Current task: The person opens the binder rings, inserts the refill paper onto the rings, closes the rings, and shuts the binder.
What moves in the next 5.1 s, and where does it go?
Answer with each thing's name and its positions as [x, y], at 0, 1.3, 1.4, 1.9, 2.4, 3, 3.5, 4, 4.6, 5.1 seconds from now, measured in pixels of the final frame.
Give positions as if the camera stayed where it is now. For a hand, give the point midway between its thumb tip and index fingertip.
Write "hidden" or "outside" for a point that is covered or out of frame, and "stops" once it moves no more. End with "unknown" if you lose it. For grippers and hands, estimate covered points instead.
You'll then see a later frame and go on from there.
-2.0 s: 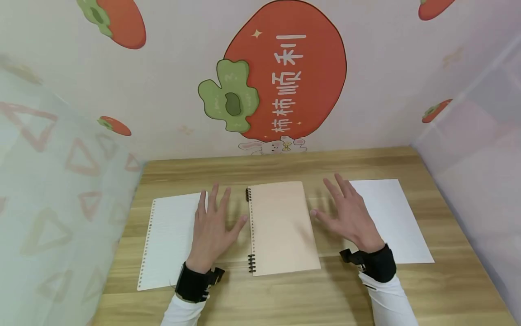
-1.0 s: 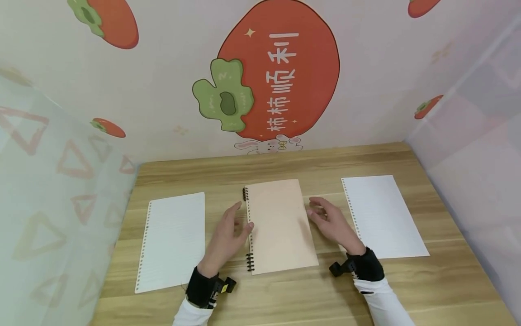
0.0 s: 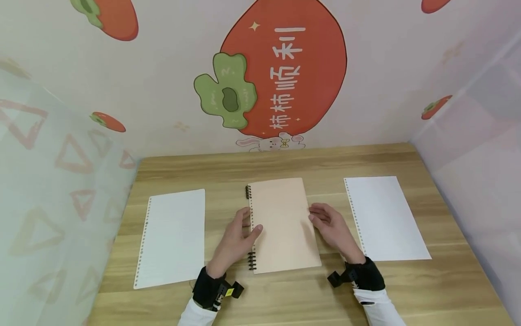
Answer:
tan ring binder notebook: [282, 224] [284, 223] [284, 223] [285, 221] [285, 219] [290, 219] [300, 220] [300, 222] [303, 223] [296, 224]
left hand: [251, 218] [279, 254] [279, 253] [280, 253] [280, 251] [281, 253] [289, 254] [289, 245] [286, 235] [264, 216]
right hand: [307, 212] [308, 213] [308, 213] [308, 214] [307, 216] [314, 215] [322, 218] [320, 217] [302, 210] [282, 211]

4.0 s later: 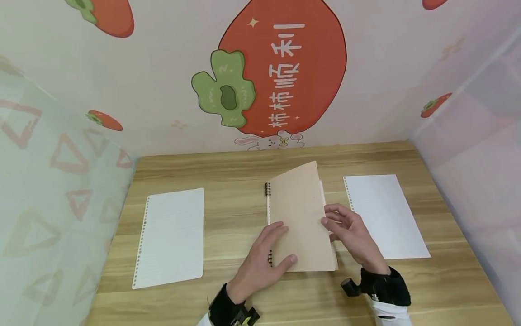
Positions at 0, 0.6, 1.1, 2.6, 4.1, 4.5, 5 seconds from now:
tan ring binder notebook: [300, 221] [302, 222] [296, 223] [276, 226] stops
left hand: [288, 244] [285, 234] [263, 215] [213, 216] [214, 222] [216, 215] [237, 202]
right hand: [319, 216] [301, 209] [281, 210] [300, 238] [302, 234] [303, 219] [299, 206]

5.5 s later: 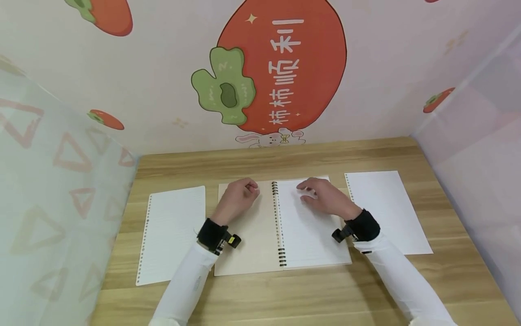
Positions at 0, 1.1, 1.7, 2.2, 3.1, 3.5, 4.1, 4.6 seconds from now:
left hand: [254, 191] [267, 184] [269, 183] [271, 182] [271, 183] [270, 183] [269, 186] [270, 195]
right hand: [297, 195] [271, 184] [272, 183] [274, 183] [274, 183] [274, 183] [276, 185] [275, 193]

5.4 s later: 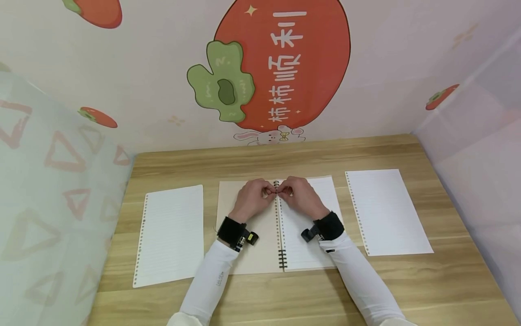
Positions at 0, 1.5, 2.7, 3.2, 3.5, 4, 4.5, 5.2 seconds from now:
left hand: [272, 195] [272, 195] [271, 195] [270, 195] [270, 195] [268, 196] [265, 197] [268, 216]
right hand: [274, 195] [276, 194] [275, 194] [277, 194] [277, 195] [279, 194] [282, 194] [288, 214]

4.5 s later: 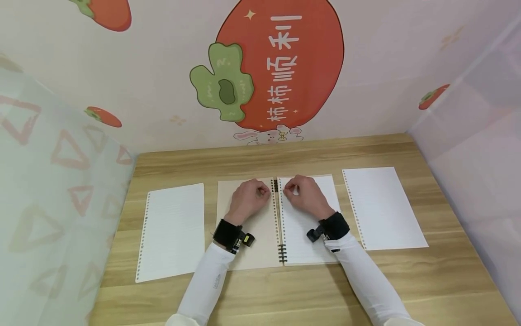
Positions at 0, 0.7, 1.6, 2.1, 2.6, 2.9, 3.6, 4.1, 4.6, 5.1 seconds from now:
left hand: [264, 195] [267, 212] [275, 243] stops
right hand: [281, 191] [287, 210] [281, 244] stops

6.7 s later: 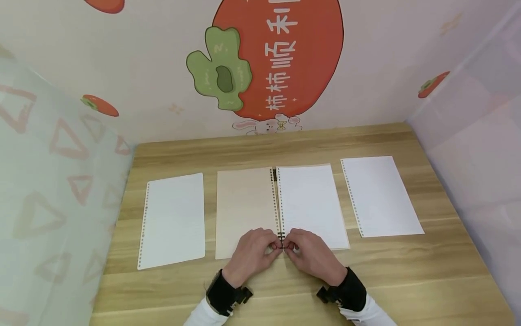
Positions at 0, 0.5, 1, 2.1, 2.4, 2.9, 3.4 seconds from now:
left hand: [277, 251] [277, 250] [278, 250] [277, 249] [277, 240] stops
right hand: [280, 252] [281, 251] [281, 249] [283, 248] [278, 240] stops

